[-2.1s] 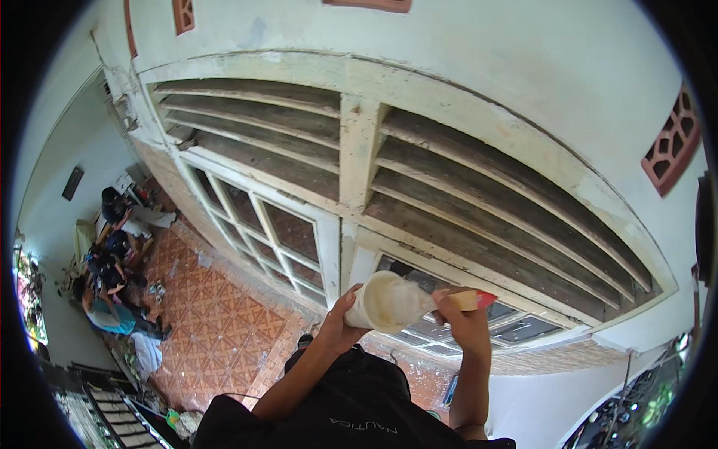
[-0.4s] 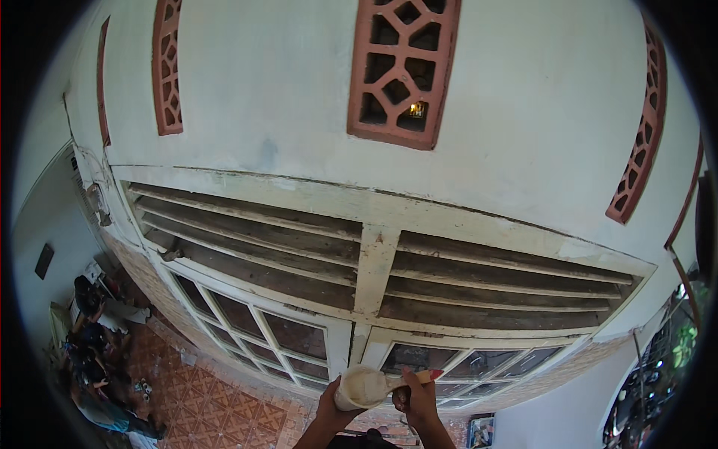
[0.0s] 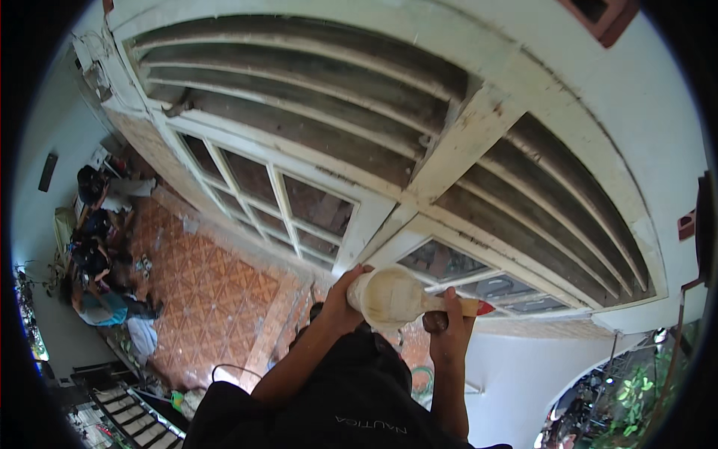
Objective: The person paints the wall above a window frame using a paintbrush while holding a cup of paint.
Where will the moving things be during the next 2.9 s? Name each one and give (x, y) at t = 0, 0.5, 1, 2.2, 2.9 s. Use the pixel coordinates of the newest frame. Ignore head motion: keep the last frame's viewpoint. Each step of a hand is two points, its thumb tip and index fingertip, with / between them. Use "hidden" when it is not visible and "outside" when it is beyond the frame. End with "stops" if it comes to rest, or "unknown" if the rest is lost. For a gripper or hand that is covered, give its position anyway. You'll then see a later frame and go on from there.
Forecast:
white plastic paint cup: (384, 297) (374, 298) (375, 298) (395, 309) (374, 296)
wooden paintbrush with red tip: (438, 304) (420, 309) (410, 300) (457, 305) (440, 296)
left hand: (357, 268)/(375, 271) (347, 265)/(366, 274) (351, 268)/(367, 275) (378, 296)/(398, 281) (346, 280)/(370, 270)
right hand: (451, 291)/(448, 313) (397, 307)/(408, 312) (391, 300)/(402, 305) (457, 303)/(460, 296) (440, 297)/(438, 280)

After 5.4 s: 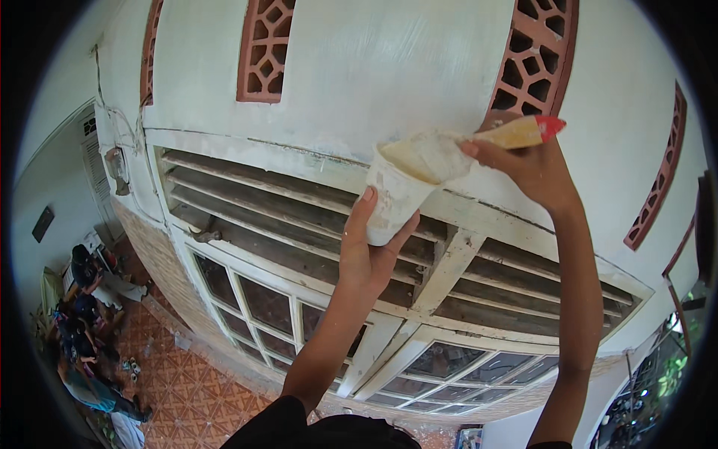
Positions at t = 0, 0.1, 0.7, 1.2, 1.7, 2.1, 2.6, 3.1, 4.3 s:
white plastic paint cup: (395, 193) (394, 189) (348, 266) (346, 285) (352, 298) (361, 303) (363, 306) (376, 309) (379, 316)
wooden paintbrush with red tip: (480, 141) (474, 118) (505, 57) (471, 113) (437, 164) (453, 10) (482, 44) (472, 123) (466, 150)
left hand: (367, 198)/(384, 187) (364, 190)/(378, 179) (317, 273)/(335, 259) (318, 292)/(336, 279) (319, 305)/(339, 291) (330, 310)/(350, 297) (332, 312)/(351, 298) (346, 314)/(365, 301) (349, 320)/(367, 308)
right hand: (470, 148)/(483, 147) (473, 122)/(486, 123) (488, 63)/(499, 61) (506, 12)/(513, 7) (430, 171)/(443, 159) (459, 20)/(457, 11) (477, 43)/(487, 40) (470, 127)/(484, 120) (459, 152)/(471, 142)

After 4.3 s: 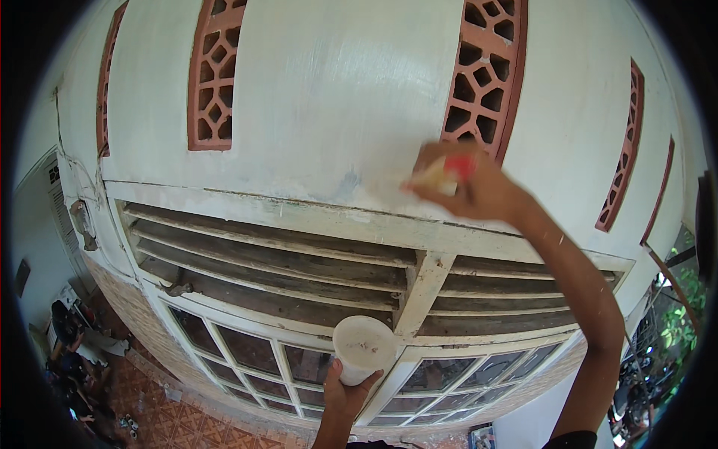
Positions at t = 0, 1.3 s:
wooden paintbrush with red tip: (424, 178) (455, 105)
right hand: (417, 182)/(429, 168) (443, 123)/(438, 109)

